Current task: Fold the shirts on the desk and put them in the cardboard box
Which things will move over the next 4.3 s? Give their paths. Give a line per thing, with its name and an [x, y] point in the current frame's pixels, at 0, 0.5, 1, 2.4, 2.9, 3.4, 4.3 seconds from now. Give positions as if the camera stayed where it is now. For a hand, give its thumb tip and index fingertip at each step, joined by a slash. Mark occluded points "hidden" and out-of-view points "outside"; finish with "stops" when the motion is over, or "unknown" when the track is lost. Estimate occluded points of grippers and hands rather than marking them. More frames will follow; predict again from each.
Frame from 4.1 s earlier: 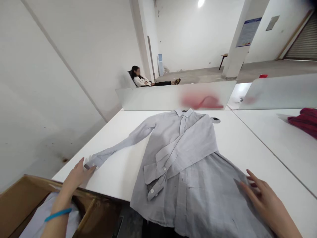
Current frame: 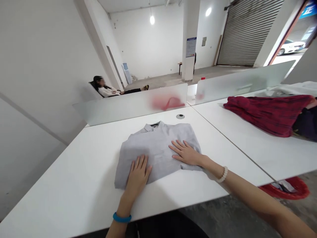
light gray button-up shirt: [158, 153] [156, 152] [161, 160] [158, 168] [157, 170] [138, 171] [140, 179]
left hand: [151, 167]/[148, 157] [149, 168]/[145, 156] [154, 180]/[149, 164] [149, 164]/[154, 155] [162, 162]/[170, 154] [98, 206]/[104, 187] [117, 198]/[116, 210]
right hand: [174, 158]/[169, 147] [156, 154]/[154, 142] [161, 160]/[158, 147] [191, 167]/[208, 153] [190, 163]/[193, 156] [124, 218]/[115, 205] [165, 202]/[153, 206]

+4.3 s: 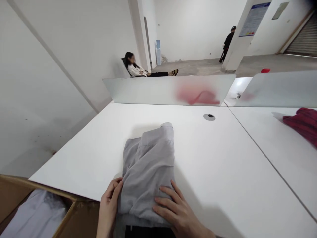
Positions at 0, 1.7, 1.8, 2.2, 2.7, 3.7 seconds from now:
light gray button-up shirt: [148, 173] [141, 196] [134, 206] outside hidden hidden
left hand: [122, 183]/[120, 191] [112, 202]/[118, 203] [105, 218]/[125, 206] outside unknown
right hand: [167, 212]/[154, 210] [143, 157]/[152, 149] [133, 169]/[140, 162] [44, 212]/[66, 182] unknown

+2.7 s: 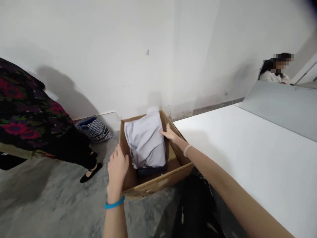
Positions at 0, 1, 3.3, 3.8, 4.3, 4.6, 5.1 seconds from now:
red plaid shirt: hidden hidden hidden outside [296, 224] outside outside
left hand: [131, 154]/[122, 145] [282, 223]/[290, 226] unknown

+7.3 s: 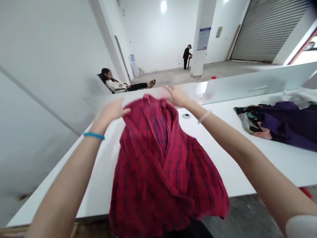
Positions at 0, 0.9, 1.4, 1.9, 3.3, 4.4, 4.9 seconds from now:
red plaid shirt: [161, 169] [163, 166] [165, 166] [162, 169] [169, 164] [163, 162] [164, 162]
left hand: [132, 108]/[122, 103] [167, 209]/[171, 195] unknown
right hand: [168, 98]/[166, 90] [189, 192]/[183, 177] [192, 176]/[192, 176] [185, 222]/[176, 219] [174, 203]/[167, 187] [175, 192]/[165, 180] [175, 189]/[168, 185]

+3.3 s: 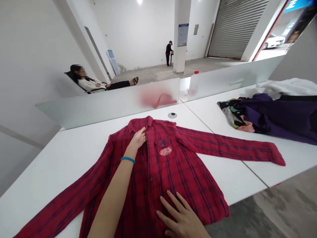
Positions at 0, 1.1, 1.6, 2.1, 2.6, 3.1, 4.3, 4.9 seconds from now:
red plaid shirt: [156, 177] [150, 175] [152, 176] [152, 176] [151, 176] [153, 183] stops
left hand: [146, 128]/[148, 129] [138, 129]/[140, 128] [138, 126]/[139, 127] [139, 128]/[138, 128] [149, 146]/[148, 149] [149, 172]/[152, 171] [145, 162]/[146, 159] [137, 136]/[143, 132]
right hand: [166, 229]/[156, 212] [166, 214]/[153, 202] [165, 211]/[156, 207] [163, 210]/[158, 208] [164, 207]/[158, 206] [165, 209]/[158, 208] [165, 212]/[158, 209] [163, 211]/[156, 207]

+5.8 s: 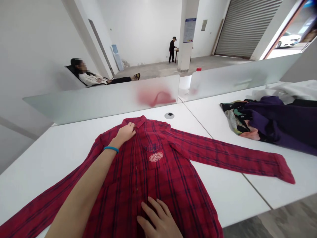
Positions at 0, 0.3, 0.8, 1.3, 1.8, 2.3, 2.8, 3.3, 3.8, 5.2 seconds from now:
red plaid shirt: [144, 182] [144, 178] [144, 175] [142, 175] [142, 182] [140, 185] [144, 179] [147, 180] [105, 232] hidden
left hand: [135, 130]/[135, 127] [138, 141]/[136, 133] [141, 138]/[137, 130] [140, 132]/[137, 125] [136, 131]/[136, 130] [135, 172]/[135, 158] [105, 221]/[102, 198] stops
right hand: [143, 222]/[138, 217] [141, 220]/[138, 219] [146, 201]/[138, 186] [175, 208]/[165, 186] [170, 196]/[167, 177] [185, 187]/[180, 172] [248, 162]/[254, 150] [266, 139]/[271, 136] [121, 162]/[119, 144] [161, 139]/[162, 133]

